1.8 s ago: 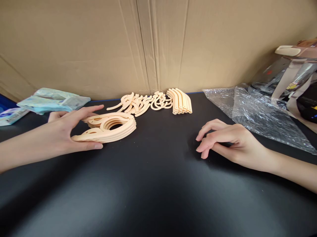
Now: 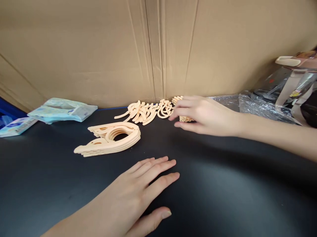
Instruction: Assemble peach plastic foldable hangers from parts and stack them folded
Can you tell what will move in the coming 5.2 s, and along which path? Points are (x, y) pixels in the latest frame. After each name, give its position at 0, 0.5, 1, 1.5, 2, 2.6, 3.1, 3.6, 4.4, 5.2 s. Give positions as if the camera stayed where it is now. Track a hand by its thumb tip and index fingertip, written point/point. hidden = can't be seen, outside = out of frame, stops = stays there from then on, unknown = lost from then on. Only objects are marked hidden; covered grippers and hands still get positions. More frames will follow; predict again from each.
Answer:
peach notched hanger end piece: hidden (132, 113) (134, 111) (166, 128) (173, 153) (172, 155) (172, 155) (170, 157) (172, 162) (171, 161)
peach notched hanger end piece: (128, 113) (128, 113) (128, 113) (128, 113) (128, 113) (128, 110) (131, 109) (170, 115) (176, 160) (176, 160)
left hand: (165, 207)/(180, 179) (163, 210)/(177, 180) (162, 213)/(177, 182) (156, 196)/(177, 182) (166, 196)/(180, 182) (165, 198)/(180, 181) (166, 197)/(179, 181) (164, 192)/(177, 187) (155, 183)/(173, 185) (155, 185)/(176, 185)
right hand: (176, 123)/(173, 123) (137, 103)/(138, 105) (140, 99)/(142, 103) (168, 113)/(167, 116) (175, 142)/(170, 143) (144, 104)/(142, 106) (145, 97)/(144, 101) (183, 101)/(183, 102) (179, 140)/(176, 145) (180, 121)/(172, 125)

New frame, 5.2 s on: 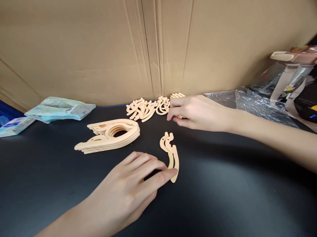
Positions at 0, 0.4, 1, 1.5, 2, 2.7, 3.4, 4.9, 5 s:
peach hanger hook: hidden hidden hidden (168, 109) (170, 107) (174, 158) (171, 157) (177, 162) (177, 162)
left hand: (156, 177)/(175, 177) (154, 176)/(175, 177) (155, 177)/(175, 179) (155, 179)/(176, 180) (156, 176)/(175, 177) (154, 173)/(173, 173) (154, 171)/(174, 171) (154, 172)/(172, 171) (153, 172)/(171, 172)
right hand: (178, 117)/(171, 121) (182, 102)/(182, 109) (165, 101)/(169, 106) (164, 115)/(167, 114) (168, 108)/(170, 111) (190, 166)/(193, 172) (183, 169)/(183, 171) (203, 103)/(197, 105) (201, 103)/(195, 104)

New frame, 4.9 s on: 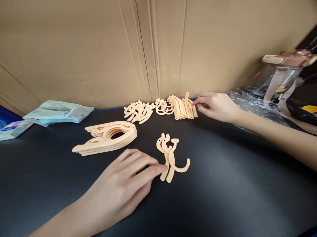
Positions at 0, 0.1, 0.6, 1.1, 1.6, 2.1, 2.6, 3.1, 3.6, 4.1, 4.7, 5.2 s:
peach notched hanger end piece: (166, 156) (166, 156) (166, 156) (166, 156) (166, 156) (166, 156) (166, 156) (166, 156) (166, 156) (167, 158) (183, 185) (183, 185)
peach notched hanger end piece: (172, 158) (172, 158) (172, 158) (172, 158) (172, 158) (172, 158) (172, 158) (172, 158) (172, 159) (173, 161) (189, 188) (189, 188)
peach hanger hook: (173, 162) (173, 162) (173, 162) (173, 162) (173, 162) (173, 162) (173, 162) (173, 162) (173, 162) (173, 162) (173, 162) (201, 187)
peach curved hanger arm: hidden hidden hidden hidden hidden hidden (193, 108) (208, 119) (196, 140) (175, 134) (178, 143) (176, 143)
peach curved hanger arm: hidden hidden hidden hidden hidden hidden (196, 107) (211, 117) (196, 136) (176, 130) (178, 138) (177, 139)
left hand: (150, 172)/(167, 172) (149, 173)/(167, 172) (149, 173)/(168, 172) (150, 173)/(166, 173) (149, 172)/(167, 171) (150, 173)/(167, 172) (149, 173)/(167, 173) (150, 171)/(168, 169) (154, 164)/(162, 150) (161, 160)/(165, 145) (167, 165)/(170, 155) (159, 149)/(154, 150)
right hand: (199, 105)/(193, 107) (197, 105)/(191, 106) (194, 107)/(193, 110) (200, 104)/(197, 99) (196, 104)/(196, 102) (188, 106)/(193, 102) (191, 103)/(192, 102) (208, 116)/(206, 110) (199, 139)/(191, 130) (178, 135)/(174, 128) (191, 136)/(181, 136) (202, 171)/(194, 176)

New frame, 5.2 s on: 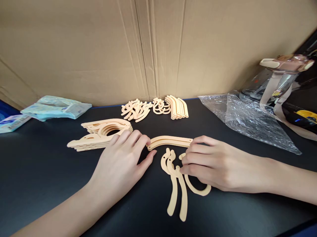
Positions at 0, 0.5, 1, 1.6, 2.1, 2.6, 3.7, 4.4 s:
peach hanger hook: (191, 186) (195, 190) (210, 164) (187, 128) (183, 136) (184, 135) (185, 132) (182, 141)
peach curved hanger arm: (169, 142) (172, 147) (170, 148) (169, 139) (143, 164) (137, 186) (150, 162) (153, 162)
left hand: (152, 147)/(147, 148) (155, 149)/(151, 152) (153, 146)/(150, 143) (150, 141)/(154, 137) (140, 131)/(141, 128) (163, 161)/(157, 142) (172, 172)/(173, 169) (171, 173)/(171, 180)
right hand: (192, 169)/(185, 175) (192, 177)/(186, 175) (200, 149)/(195, 154) (192, 129)/(194, 133) (188, 137)/(191, 142) (192, 135)/(194, 139) (186, 146)/(179, 131) (183, 153)/(179, 147)

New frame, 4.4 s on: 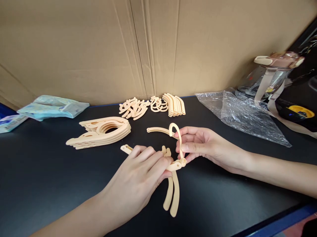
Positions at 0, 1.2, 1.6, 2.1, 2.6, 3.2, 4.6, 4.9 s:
peach hanger hook: (178, 137) (187, 133) (155, 123) (150, 128) (148, 132) (158, 135) (163, 138) (163, 138)
peach curved hanger arm: (151, 157) (141, 159) (141, 165) (131, 175) (123, 182) (132, 183) (141, 178) (141, 177)
peach curved hanger arm: (163, 130) (163, 130) (169, 132) (175, 135) (176, 148) (173, 155) (174, 161) (174, 161)
left hand: (168, 167)/(168, 173) (164, 161)/(165, 153) (154, 153)/(157, 143) (156, 143)/(155, 152) (155, 145)/(155, 152) (163, 153)/(166, 155) (167, 159)/(164, 168) (167, 159)/(163, 170)
right hand: (178, 148)/(176, 142) (177, 153)/(190, 143) (176, 143)/(171, 129) (182, 136)/(181, 138) (181, 146)/(181, 146) (177, 156)/(180, 150) (177, 161)/(181, 156) (178, 161)/(182, 156)

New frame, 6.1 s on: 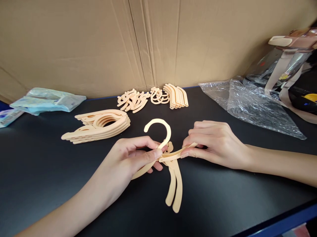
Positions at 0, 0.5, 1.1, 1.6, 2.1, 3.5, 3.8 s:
peach notched hanger end piece: (172, 176) (172, 176) (172, 176) (172, 176) (172, 176) (171, 202) (153, 192)
peach hanger hook: (163, 130) (163, 129) (156, 117) (166, 121) (167, 118) (163, 122) (164, 122)
peach curved hanger arm: (141, 172) (141, 171) (150, 152) (157, 157) (163, 159) (163, 153) (163, 147)
peach curved hanger arm: (177, 154) (176, 154) (177, 153) (175, 119) (173, 115) (165, 119) (165, 118)
left hand: (165, 151)/(164, 161) (167, 149)/(166, 162) (163, 149)/(162, 144) (170, 157)/(170, 150) (164, 162)/(171, 152) (166, 183)/(176, 186) (156, 170)/(168, 165)
right hand: (181, 154)/(185, 150) (180, 152)/(186, 151) (197, 154)/(199, 156) (181, 158)/(173, 139) (179, 161)/(177, 137) (184, 129)/(178, 129) (186, 127)/(179, 128)

